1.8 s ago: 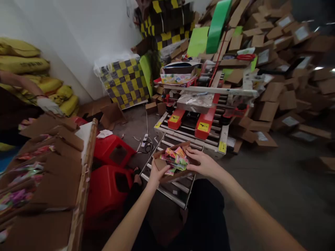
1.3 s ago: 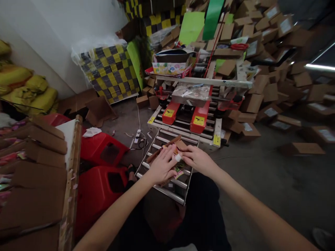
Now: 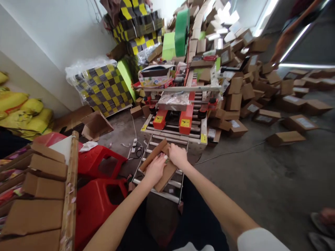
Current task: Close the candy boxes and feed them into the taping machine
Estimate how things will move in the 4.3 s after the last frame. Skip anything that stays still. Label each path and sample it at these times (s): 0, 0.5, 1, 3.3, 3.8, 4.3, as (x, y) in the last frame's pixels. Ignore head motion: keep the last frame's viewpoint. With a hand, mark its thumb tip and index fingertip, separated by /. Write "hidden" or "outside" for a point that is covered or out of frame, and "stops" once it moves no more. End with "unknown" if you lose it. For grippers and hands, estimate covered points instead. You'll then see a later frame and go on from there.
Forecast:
cardboard candy box: (160, 166) (163, 161) (160, 171) hidden hidden (159, 179)
left hand: (163, 166)/(166, 159) (159, 169)/(158, 156) unknown
right hand: (169, 148)/(170, 147) (171, 147)/(167, 144) (153, 200)/(153, 167) unknown

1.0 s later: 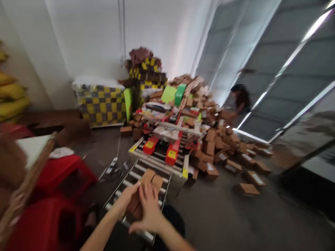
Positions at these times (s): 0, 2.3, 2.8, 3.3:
cardboard candy box: (144, 195) hidden hidden (142, 204)

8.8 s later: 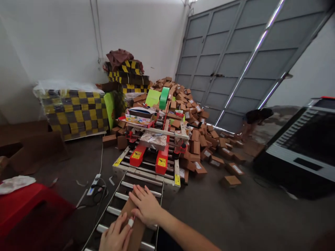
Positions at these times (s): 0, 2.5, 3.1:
left hand: (125, 228)/(130, 223) (107, 237)/(99, 221) (132, 243)/(131, 205)
right hand: (130, 213)/(128, 193) (168, 201)/(159, 197) (161, 186)/(158, 186)

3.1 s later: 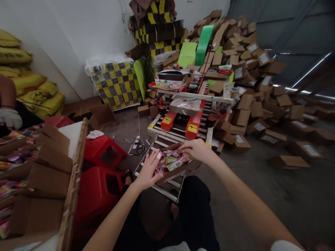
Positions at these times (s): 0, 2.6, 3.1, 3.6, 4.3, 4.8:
cardboard candy box: (24, 222) outside (67, 228) (153, 173) (149, 170) (152, 169)
left hand: (163, 174)/(161, 153) outside (58, 223)/(40, 211) (140, 180)/(129, 172) (143, 182)/(134, 170) (148, 180)/(148, 166)
right hand: (189, 144)/(186, 144) outside/(12, 227) unknown

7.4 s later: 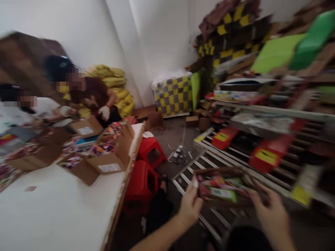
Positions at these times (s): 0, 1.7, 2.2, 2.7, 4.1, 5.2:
cardboard candy box: (107, 153) (107, 153) (104, 151) (157, 166) (214, 180) hidden
left hand: (203, 205)/(200, 182) (119, 186)/(119, 182) unknown

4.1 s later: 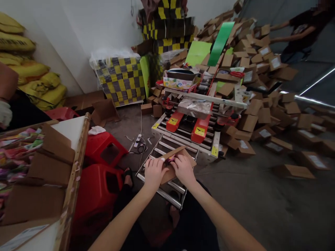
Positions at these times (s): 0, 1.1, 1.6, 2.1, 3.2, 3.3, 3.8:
cardboard candy box: (29, 206) (29, 206) (10, 222) (116, 185) (168, 164) (170, 163) (177, 166)
left hand: (167, 166)/(163, 159) (90, 198)/(91, 191) outside (79, 213)/(89, 212) (157, 167)/(150, 153) (163, 169)/(156, 154) (168, 180)/(171, 176)

